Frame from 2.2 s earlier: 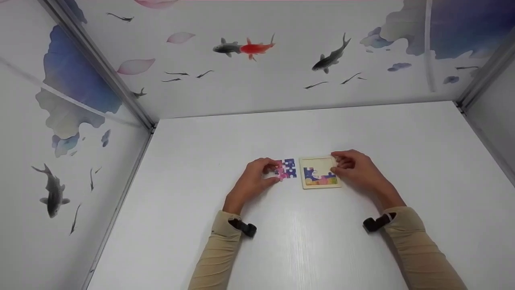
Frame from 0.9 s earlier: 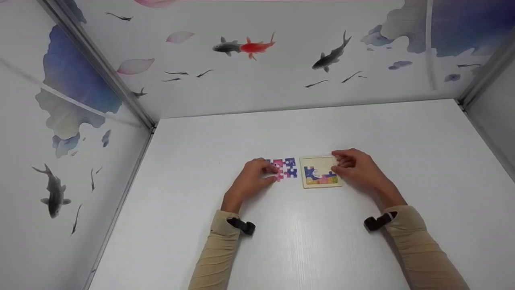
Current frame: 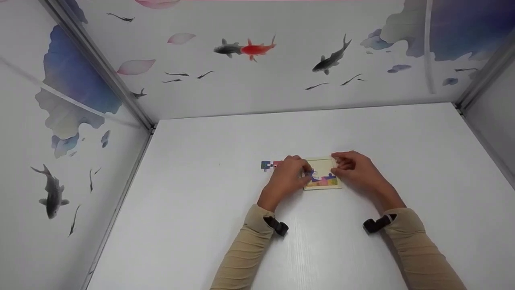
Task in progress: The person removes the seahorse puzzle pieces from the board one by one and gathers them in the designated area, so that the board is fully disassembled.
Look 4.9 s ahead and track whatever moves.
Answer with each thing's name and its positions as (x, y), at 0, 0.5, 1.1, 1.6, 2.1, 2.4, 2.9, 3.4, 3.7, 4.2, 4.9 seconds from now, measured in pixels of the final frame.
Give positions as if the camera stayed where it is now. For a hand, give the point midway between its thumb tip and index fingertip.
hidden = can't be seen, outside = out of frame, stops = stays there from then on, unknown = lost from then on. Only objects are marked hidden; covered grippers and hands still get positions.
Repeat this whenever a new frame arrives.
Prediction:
blue edge puzzle piece: (310, 173) (310, 173) (310, 173) (309, 173) (308, 173) (306, 175) (302, 173) (285, 169) (274, 173) (265, 174) (265, 175)
left hand: (313, 175) (315, 174) (316, 173) (315, 174) (315, 175) (316, 177) (314, 176) (295, 171) (282, 173) (269, 175) (267, 175)

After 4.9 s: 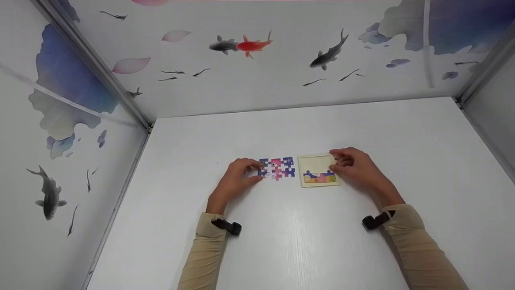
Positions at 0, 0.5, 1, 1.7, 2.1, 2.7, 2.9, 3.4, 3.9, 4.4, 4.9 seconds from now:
left hand: (265, 173) (270, 171) (307, 173) (329, 176) (330, 175) (329, 175) (330, 174) (329, 174) (333, 175) (335, 179) (325, 174)

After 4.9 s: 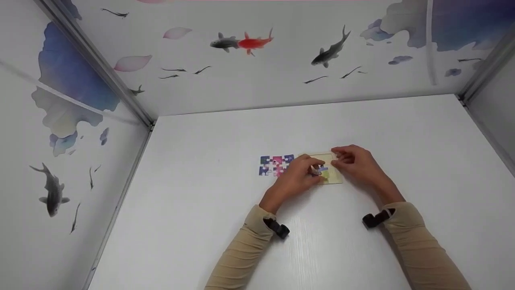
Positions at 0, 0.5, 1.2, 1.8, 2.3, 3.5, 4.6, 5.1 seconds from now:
green and blue corner puzzle piece: (323, 172) (303, 172) (290, 180) (292, 183) (292, 183) hidden hidden hidden
left hand: (326, 172) (306, 172) (292, 179) (295, 185) (295, 185) (326, 176) stops

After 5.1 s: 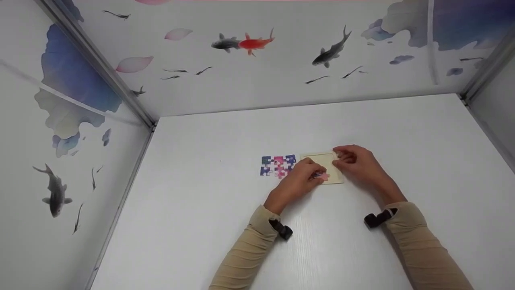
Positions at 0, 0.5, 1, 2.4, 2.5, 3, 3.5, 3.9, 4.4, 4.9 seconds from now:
pink and orange edge puzzle piece: (323, 176) (320, 176) (312, 174) (278, 179) (279, 181) (281, 183) (282, 183) hidden hidden hidden
left hand: (328, 177) (324, 175) (317, 174) (282, 181) (283, 182) (285, 185) (285, 186) (294, 182) (314, 174) (318, 176)

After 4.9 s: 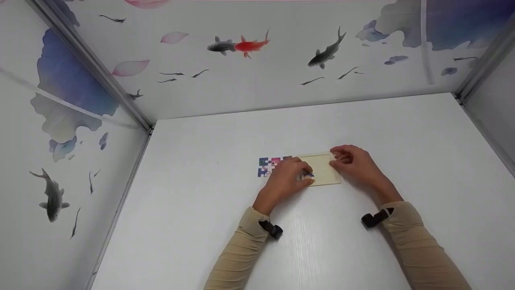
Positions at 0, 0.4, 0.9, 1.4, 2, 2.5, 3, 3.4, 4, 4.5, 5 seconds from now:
orange and blue corner puzzle piece: (309, 176) (309, 176) (309, 176) (309, 176) (308, 176) (309, 176) (309, 176) (309, 177) (300, 177) (290, 178) (282, 177)
left hand: (315, 177) (315, 177) (315, 177) (315, 176) (315, 177) (315, 178) (316, 178) (316, 177) (307, 177) (298, 176) (289, 177)

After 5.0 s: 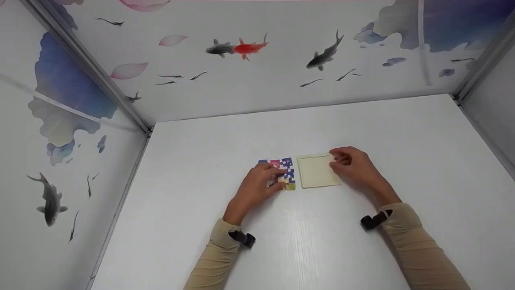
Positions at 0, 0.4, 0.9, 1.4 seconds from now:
orange and blue corner puzzle piece: (281, 180) (273, 182) (262, 185) (263, 189)
left hand: (288, 179) (282, 181) (270, 183) (268, 188)

